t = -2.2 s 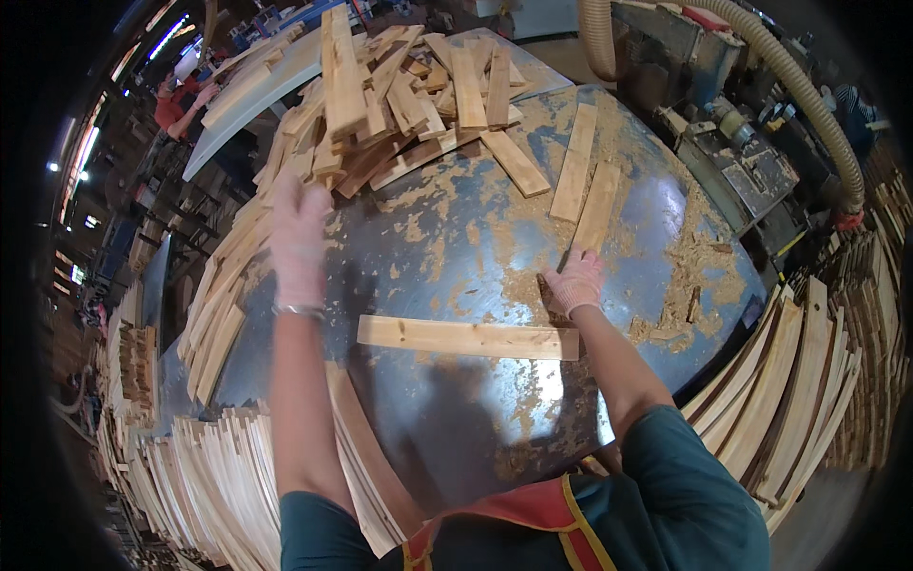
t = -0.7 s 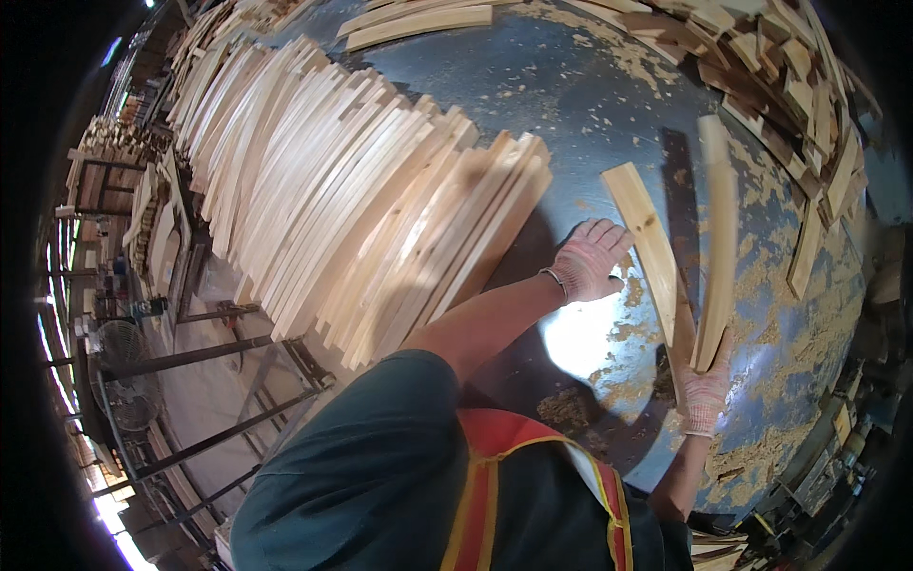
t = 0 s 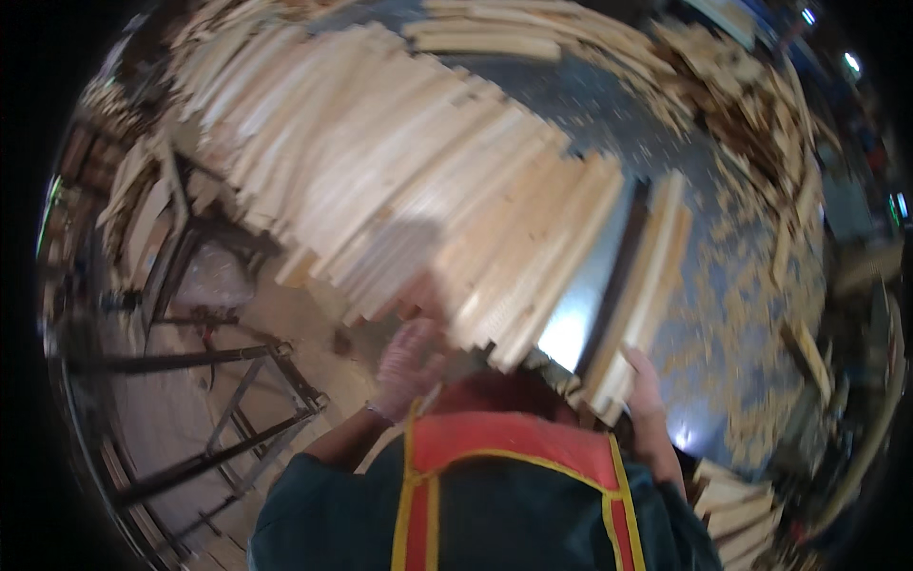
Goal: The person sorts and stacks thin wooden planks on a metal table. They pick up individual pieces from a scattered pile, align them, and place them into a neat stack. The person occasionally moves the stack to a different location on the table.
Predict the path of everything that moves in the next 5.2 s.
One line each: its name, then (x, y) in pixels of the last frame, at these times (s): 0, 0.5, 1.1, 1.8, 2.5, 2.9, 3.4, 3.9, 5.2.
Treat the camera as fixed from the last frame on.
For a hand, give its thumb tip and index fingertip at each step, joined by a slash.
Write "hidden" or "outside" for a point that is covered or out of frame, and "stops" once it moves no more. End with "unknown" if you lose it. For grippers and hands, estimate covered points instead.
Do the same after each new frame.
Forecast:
short wooden plank: (651, 300) (603, 287) (617, 304) hidden hidden hidden hidden hidden hidden
knotted wooden plank: (635, 285) (593, 274) (598, 290) hidden hidden hidden hidden hidden hidden
bundle of wooden planks: (535, 257) (541, 271) (556, 282) (572, 279) (554, 255) (554, 255) (554, 255) (554, 255) (661, 188)
narrow wooden plank: hidden hidden hidden hidden (779, 338) (770, 563) hidden hidden hidden
left hand: (443, 358)/(431, 325) (448, 348)/(457, 356) (519, 286)/(505, 245) (586, 339)/(573, 303) (645, 365)/(661, 338) (571, 356)/(565, 343) (544, 366)/(548, 348) (411, 342)/(413, 341) (639, 199)/(604, 141)
right hand: (624, 350)/(616, 339) (587, 295)/(606, 284) (627, 274)/(640, 261) (599, 172)/(613, 158) (688, 411)/(723, 396) (724, 569)/(731, 563) (753, 554)/(755, 557) (671, 408)/(691, 384) (679, 216)/(686, 195)

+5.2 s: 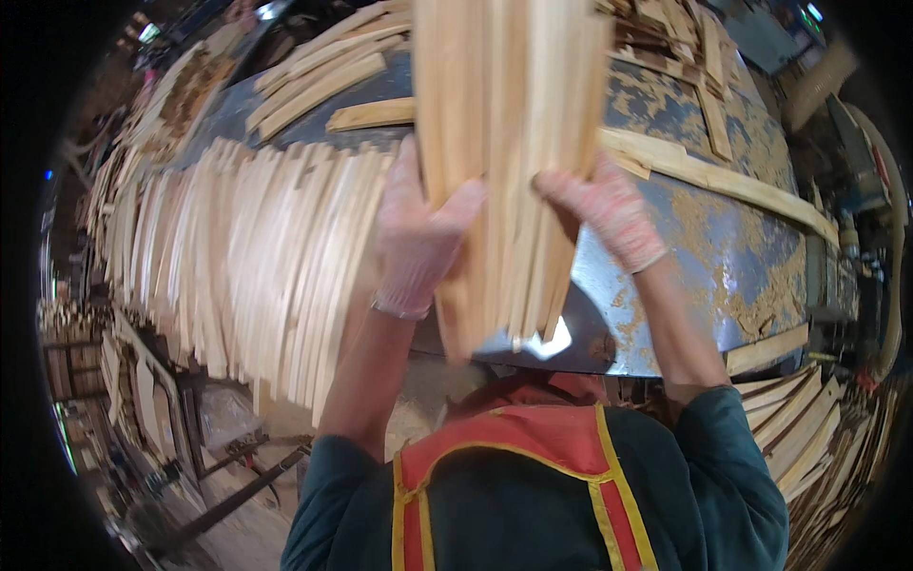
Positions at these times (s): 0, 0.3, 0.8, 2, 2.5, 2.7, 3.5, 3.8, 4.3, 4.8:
bundle of wooden planks: (506, 157) (532, 234) (478, 283) (469, 239) (465, 276) stops
tan wooden plank: (374, 114) (374, 114) (374, 114) (352, 121) (581, 149) (586, 143) (662, 258) (624, 308) (418, 220) (407, 218)
wide knotted plank: hidden hidden hidden hidden (668, 253) (668, 253) (668, 253) (668, 253) (640, 263) (503, 288)
left hand: (478, 192)/(420, 150) (468, 258)/(430, 206) (417, 314)/(421, 282) (498, 321)/(473, 277) (492, 310)/(471, 273) (506, 325)/(499, 281) (498, 306)/(503, 255) (473, 292)/(499, 242) (395, 315)/(375, 277) (386, 300)/(372, 275)
right hand: (530, 184)/(541, 144) (559, 247)/(563, 188) (528, 305)/(529, 269) (439, 138)/(419, 111) (626, 265)/(630, 221) (610, 248)/(615, 217) (674, 356)/(658, 322) (711, 310)/(684, 284) (676, 316)/(629, 304) (474, 391)/(492, 371)

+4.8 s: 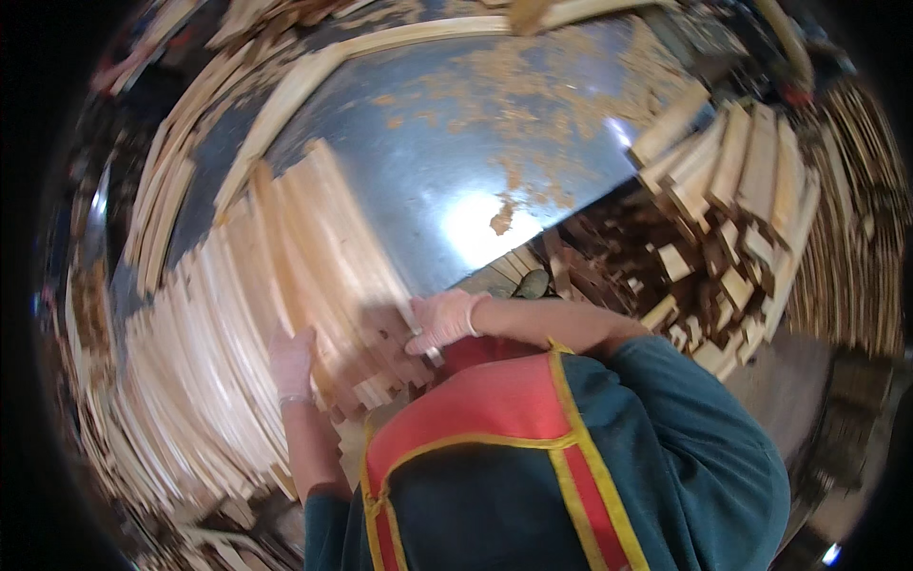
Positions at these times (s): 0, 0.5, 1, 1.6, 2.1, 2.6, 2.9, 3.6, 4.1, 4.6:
tan wooden plank: (275, 254) (364, 171) (608, 153) (585, 68) (394, 132) (471, 62) (511, 64) (363, 142) (430, 97) (431, 86)
wide knotted plank: (371, 243) (362, 197) stops
yellowish wooden plank: hidden (588, 102) (588, 102) (578, 85) (572, 75) (622, 71) (616, 112) (630, 42) (578, 55) (511, 154)
left hand: (305, 327)/(286, 318) (371, 259)/(359, 236) (533, 221)/(527, 195) (536, 114)/(530, 105) (401, 193)/(389, 194) (435, 151)/(428, 134) (466, 149)/(458, 131) (393, 183)/(387, 189) (434, 184)/(425, 171) (405, 175)/(404, 163)
right hand: (417, 343)/(427, 317) (650, 245)/(641, 188) (799, 263)/(816, 234) (732, 182)/(740, 148) (538, 86)/(574, 84) (618, 80)/(629, 77) (618, 117)/(619, 118) (642, 50)/(634, 56) (649, 158)/(650, 119) (613, 102)/(597, 97)

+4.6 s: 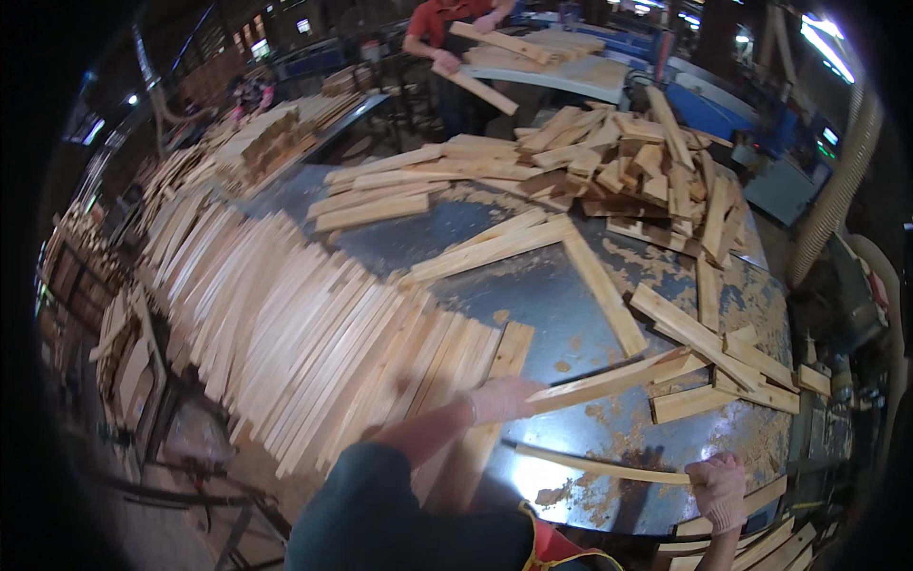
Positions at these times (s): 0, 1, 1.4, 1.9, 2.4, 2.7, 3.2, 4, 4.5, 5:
tan wooden plank: (606, 383) (647, 458) (633, 462) (638, 472) (643, 463) (638, 467) (642, 465) (647, 460) (642, 461) (653, 462)
orange-streaked plank: hidden outside outside (625, 471) (628, 465) (626, 472) (631, 464) (636, 462) (631, 459) (644, 457)
light wooden plank: hidden hidden hidden outside outside outside (661, 461) stops
plank with dark knot: outside outside outside outside outside outside outside (744, 528) (668, 481) (668, 481)
left hand: (534, 407)/(543, 396) (573, 469)/(574, 443) (575, 473)/(574, 448) (603, 491)/(608, 443) (596, 485)/(606, 436) (596, 485)/(609, 438) (603, 493)/(622, 446) (599, 493)/(621, 448) (602, 503)/(626, 456) (600, 501)/(626, 455)
right hand: (698, 482)/(692, 471) outside outside (604, 490)/(613, 476) outside outside (614, 489)/(616, 483) (747, 519)/(755, 514) (710, 506)/(725, 496) outside

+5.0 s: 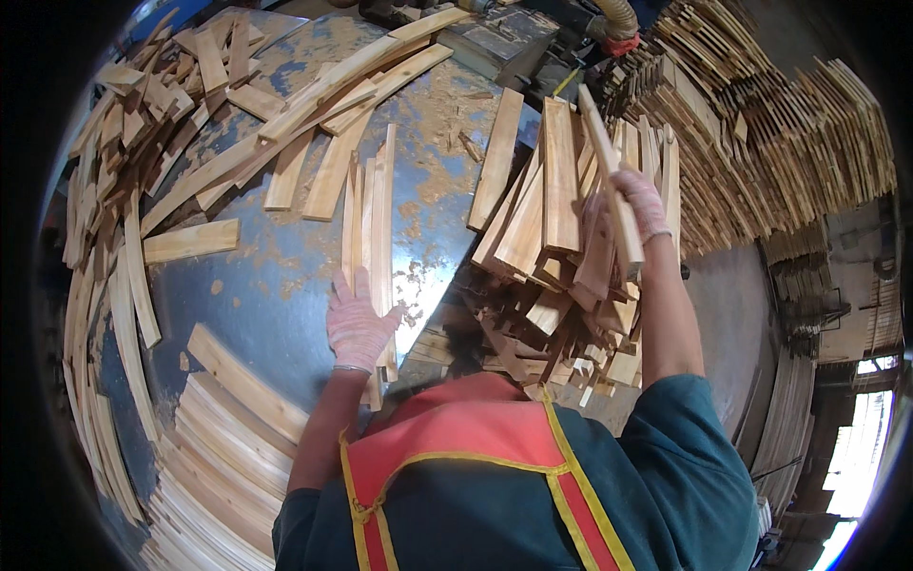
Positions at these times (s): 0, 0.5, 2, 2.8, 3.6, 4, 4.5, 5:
pale wooden plank: (612, 178) (412, 246) (387, 242) (387, 242) hidden hidden hidden hidden
thin wooden plank: (561, 174) (561, 174) (403, 241) (410, 250) hidden hidden hidden hidden
pale wooden plank: hidden (532, 219) (532, 219) (458, 214) (416, 231) stops
flat tan plank: (496, 157) (496, 157) (496, 157) (496, 157) (498, 149) (480, 152) (450, 194) (428, 226)
left hand: (396, 312)/(352, 270) (397, 303)/(356, 270) (403, 299)/(356, 258) (403, 290)/(360, 256) (427, 304)/(389, 257) (427, 299)/(386, 259) (371, 277)/(326, 252) (362, 279)/(316, 254)
right hand: (607, 180)/(603, 175) (409, 271)/(416, 252) (400, 259)/(409, 237) (446, 218)/(450, 204) (476, 178)/(495, 168) (491, 157)/(481, 153) (442, 239)/(445, 230) (457, 210)/(474, 175)

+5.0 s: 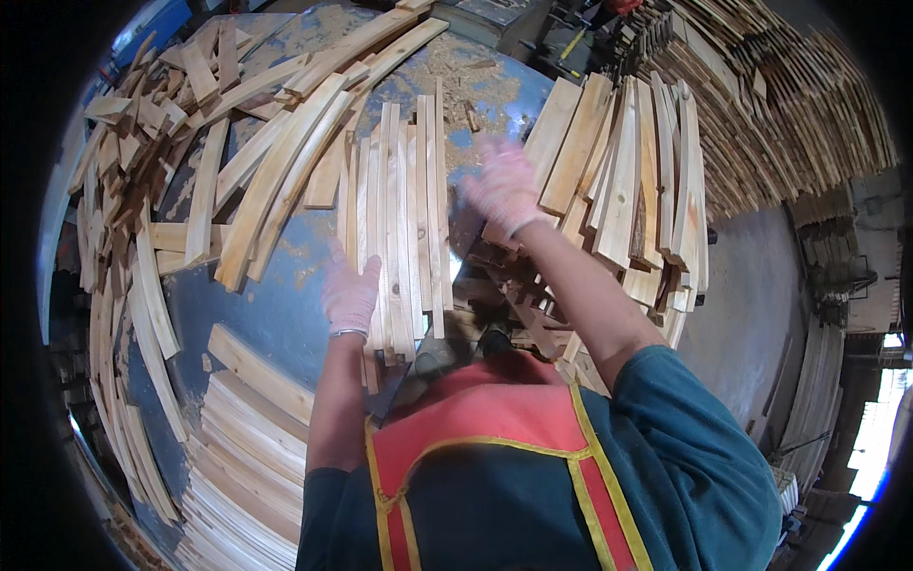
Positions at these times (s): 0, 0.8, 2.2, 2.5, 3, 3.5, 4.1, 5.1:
light wooden plank: (546, 143) (454, 194) (451, 200) (449, 198) (449, 198) hidden hidden hidden
bunch of long curved planks: (278, 178) (278, 178) (278, 178) (262, 217) (237, 181) (208, 208) stops
broad wooden plank: hidden hidden hidden hidden hidden (289, 199) (266, 222) (308, 255)
left hand: (376, 261)/(328, 240) (377, 260)/(329, 240) (372, 257)/(330, 240) (329, 223)/(323, 218) (277, 195)/(268, 191) (357, 270)/(323, 250) (313, 245)/(295, 233) (308, 314)/(294, 282)
right hand: (468, 183)/(485, 145) (461, 230)/(464, 192) (460, 236)/(464, 245) (452, 225)/(472, 207) (451, 235)/(484, 212) (452, 229)/(475, 184) (677, 205)/(682, 202) (646, 223)/(672, 196)

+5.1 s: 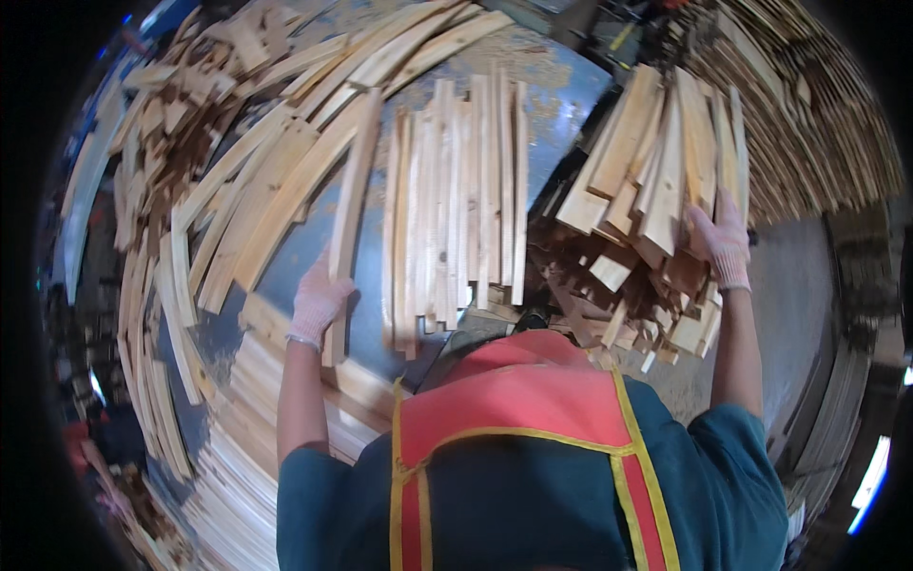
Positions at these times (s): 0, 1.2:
broad wooden plank: (352, 221) (206, 89)
left hand: (348, 282)/(336, 251) (236, 126)/(243, 120)
right hand: (685, 206)/(710, 181) (553, 270)/(558, 227)

